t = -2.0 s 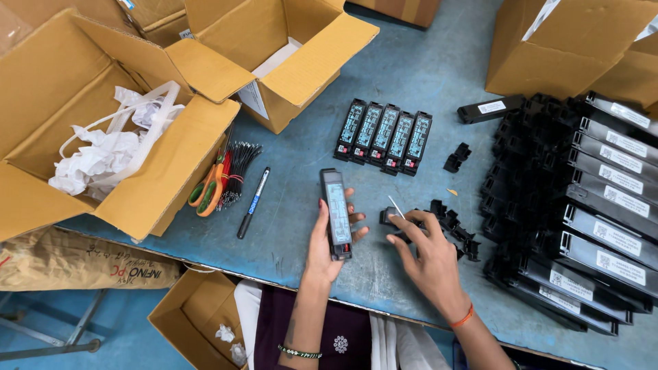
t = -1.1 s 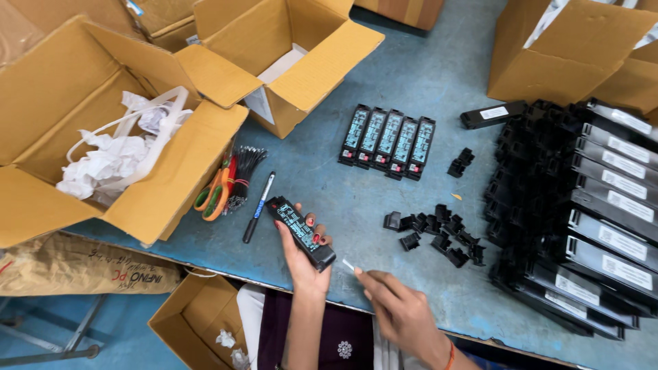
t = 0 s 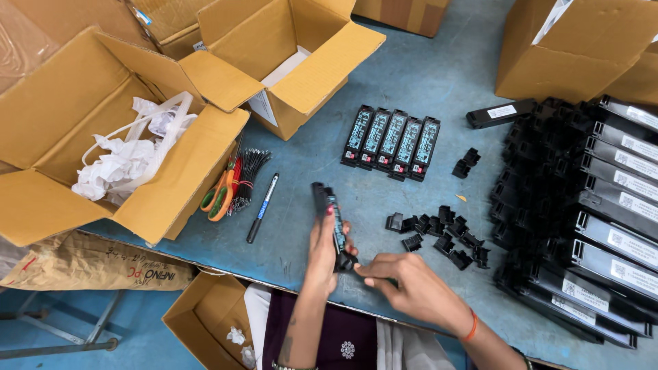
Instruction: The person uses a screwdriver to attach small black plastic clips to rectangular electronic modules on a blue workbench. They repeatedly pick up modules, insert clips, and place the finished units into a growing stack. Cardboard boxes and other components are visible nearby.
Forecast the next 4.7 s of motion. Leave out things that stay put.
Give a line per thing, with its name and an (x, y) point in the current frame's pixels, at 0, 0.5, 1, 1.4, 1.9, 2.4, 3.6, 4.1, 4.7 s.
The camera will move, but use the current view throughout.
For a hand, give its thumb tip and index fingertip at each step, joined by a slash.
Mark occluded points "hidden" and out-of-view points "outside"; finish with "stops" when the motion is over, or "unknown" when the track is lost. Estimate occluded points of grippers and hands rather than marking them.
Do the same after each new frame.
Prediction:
green-handled screwdriver: (376, 275) (394, 265) (362, 262) (361, 266) (357, 271) (363, 271) (370, 257) (367, 254) (373, 252)
black module with teal label: (331, 224) (323, 214) (324, 217) (324, 219) (322, 221) (322, 219) (341, 122) stops
small black plastic clip: (345, 263) (364, 259) stops
left hand: (332, 212)/(342, 214) (308, 200)/(327, 192) (307, 205)/(330, 193) (310, 207)/(332, 195) (308, 208)/(332, 197) (303, 210)/(329, 197) (348, 134)/(331, 117) (370, 143)/(345, 115) (369, 125)/(366, 94)
right hand: (370, 284)/(360, 269) (385, 268)/(376, 250) (360, 270)/(348, 253) (364, 274)/(349, 261) (363, 280)/(347, 264) (368, 284)/(357, 266) (374, 264)/(370, 253) (377, 262)/(369, 253) (380, 266)/(375, 252)

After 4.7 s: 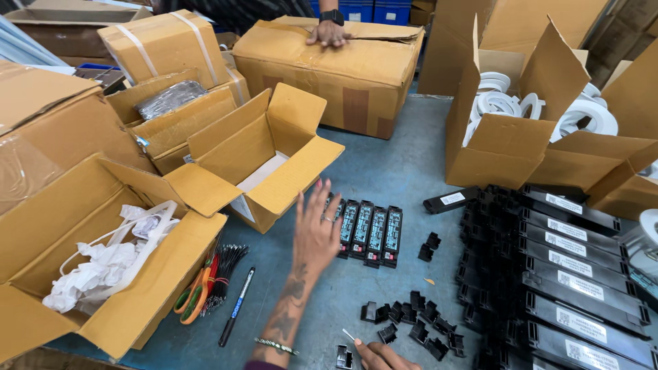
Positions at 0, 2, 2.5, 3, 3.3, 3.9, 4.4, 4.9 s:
green-handled screwdriver: (357, 342) hidden (363, 332) (360, 349) (358, 361) (368, 360) (347, 367) (345, 365)
black module with teal label: hidden hidden hidden (576, 308) (576, 308) (586, 348) (304, 309) (301, 315)
small open cardboard box: (257, 164) (76, 201) (101, 205) stops
small black plastic clip: hidden hidden hidden hidden hidden hidden (281, 277) (272, 290)
left hand: (341, 216)/(336, 191) (117, 236)/(82, 220) (105, 239)/(32, 194) (481, 313)/(475, 277) (580, 367)/(590, 319) (543, 350)/(533, 323) (290, 302)/(306, 291) (306, 305)/(310, 303)

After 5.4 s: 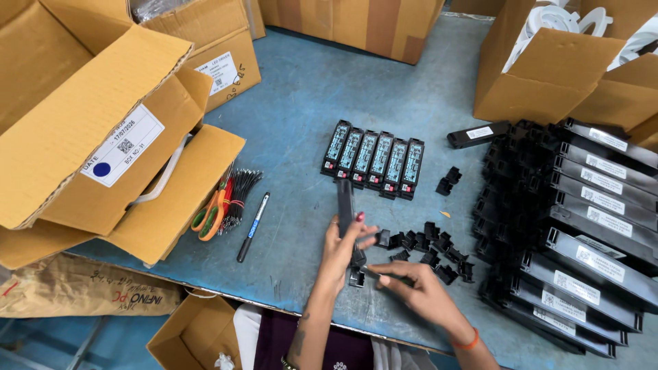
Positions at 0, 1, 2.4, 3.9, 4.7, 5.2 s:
green-handled screwdriver: (389, 274) (391, 246) (341, 282) (385, 234) (346, 273) (345, 278)
black module with teal label: (349, 219) (347, 246) (287, 249) (325, 229) (315, 229) (315, 231)
small black plastic clip: (358, 258) hidden (402, 260) hidden hidden hidden
small black plastic clip: (344, 185) (360, 211) (319, 266) (379, 240) stops
left hand: (358, 220)/(358, 216) (343, 239)/(358, 248) (272, 238)/(291, 231) (315, 215)/(340, 221) (303, 217)/(331, 218) (302, 217)/(330, 220)
right hand: (382, 281)/(371, 269) (383, 265)/(373, 241) (349, 300)/(337, 277) (386, 257)/(377, 233) (355, 289)/(338, 263) (354, 291)/(334, 267)

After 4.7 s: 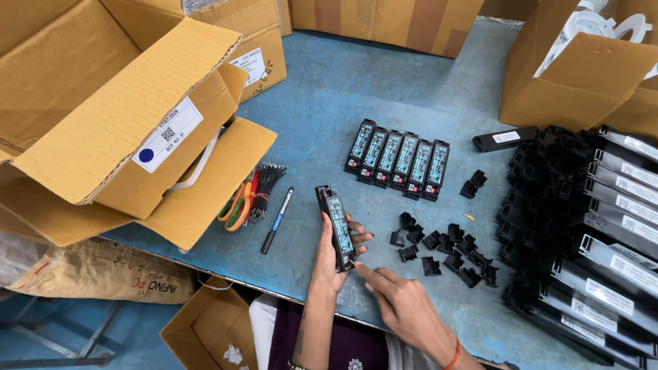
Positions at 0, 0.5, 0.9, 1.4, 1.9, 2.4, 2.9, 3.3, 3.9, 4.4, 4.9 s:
green-handled screwdriver: (365, 272) (365, 277) (375, 266) (372, 262) (369, 268) (385, 266) (381, 270) (391, 268) (401, 277) (391, 281) (412, 281)
black module with teal label: (335, 227) (335, 229) (330, 207) (330, 140) (340, 139) (350, 138) stops
black module with teal label: hidden hidden hidden hidden (641, 270) (641, 270) (641, 270) (647, 266) (342, 232) (343, 233) (372, 225)
small black plastic clip: hidden hidden hidden hidden hidden hidden hidden hidden (365, 259) (370, 263) (382, 264)
small black plastic clip: hidden hidden hidden hidden hidden hidden hidden hidden (322, 202) (318, 203) (366, 189)
left hand: (322, 215)/(349, 217) (321, 215)/(348, 219) (343, 201)/(342, 192) (332, 134)/(322, 125) (339, 134)/(332, 120) (414, 164)/(404, 135) (620, 258)/(637, 217) (651, 276)/outside (325, 214)/(343, 211) (336, 223)/(348, 220) (376, 216)/(378, 216)
right hand: (373, 289)/(357, 261) (372, 290)/(353, 265) (377, 284)/(368, 261) (379, 281)/(361, 255) (370, 282)/(358, 258) (386, 282)/(378, 259) (401, 294)/(397, 275) (421, 295)/(420, 273) (408, 296)/(405, 275) (394, 297)/(386, 277) (409, 286)/(394, 272)

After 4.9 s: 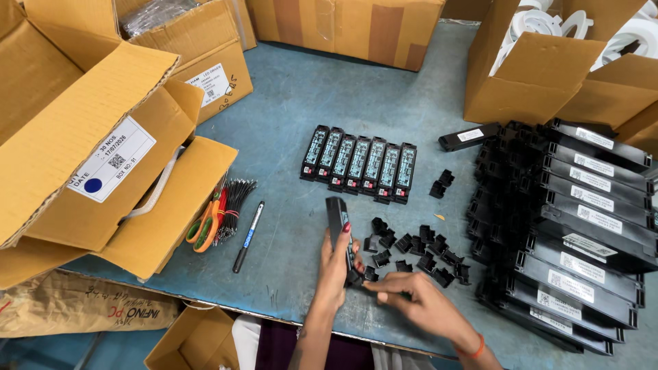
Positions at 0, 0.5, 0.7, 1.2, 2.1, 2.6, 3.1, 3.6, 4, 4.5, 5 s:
green-handled screwdriver: (382, 292) (364, 260) (364, 255) (377, 250) (340, 295) (346, 291) (380, 288) (341, 265) (389, 239) (342, 286) (351, 293)
black module with teal label: (342, 238) (336, 238) (335, 237) (356, 285) (294, 260) (298, 254) (320, 240) (321, 240) (313, 242) stops
small black plastic clip: (354, 277) (351, 274) (358, 265) (362, 270) (370, 279) (370, 279) hidden hidden hidden hidden hidden
small black plastic clip: (334, 202) (325, 204) (330, 200) (326, 227) (319, 278) (325, 278) (333, 271) (336, 271) (382, 250) hidden hidden
left hand: (345, 229)/(348, 229) (330, 225)/(342, 228) (330, 226)/(343, 229) (344, 262)/(352, 245) (260, 247)/(287, 231) (281, 240)/(301, 230) (312, 224)/(329, 228) (314, 224)/(334, 227) (293, 230)/(320, 214) (287, 232)/(311, 210) (296, 234)/(316, 212)
right hand: (380, 298)/(365, 284) (358, 283)/(358, 255) (365, 272)/(359, 256) (381, 273)/(370, 245) (347, 311)/(337, 288) (350, 310)/(337, 285) (367, 295)/(359, 277) (344, 277)/(342, 260) (381, 253)/(385, 234) (347, 299)/(333, 280) (350, 300)/(338, 283)

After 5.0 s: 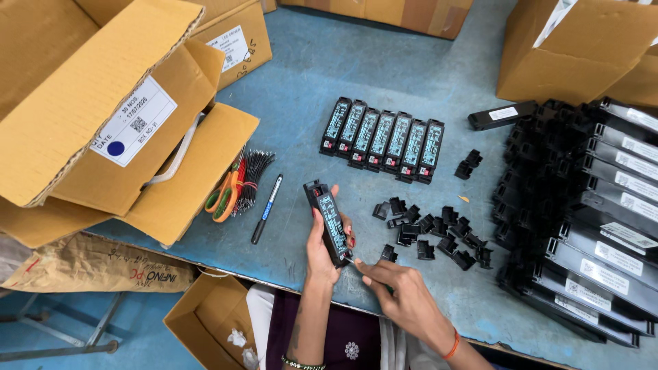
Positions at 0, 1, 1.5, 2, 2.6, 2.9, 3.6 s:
green-handled screwdriver: (368, 272) hidden hidden hidden (462, 213) (464, 180) (457, 164)
black module with teal label: (329, 222) (458, 141) (445, 151) stops
pair of black plastic clips: (468, 164) (468, 164) (490, 180) (478, 186) (460, 194) hidden hidden
left hand: (313, 209)/(334, 188) (462, 136)/(452, 113) (489, 158)/(488, 129) (471, 207)/(476, 192) (281, 251)/(274, 232) (390, 271)/(371, 224) (353, 153)/(326, 122)
right hand: (367, 279)/(356, 261) (396, 276)/(395, 264) (397, 284)/(395, 274) (398, 283)/(394, 268) (466, 240)/(466, 211) (468, 201)/(470, 181) (455, 172)/(459, 162)

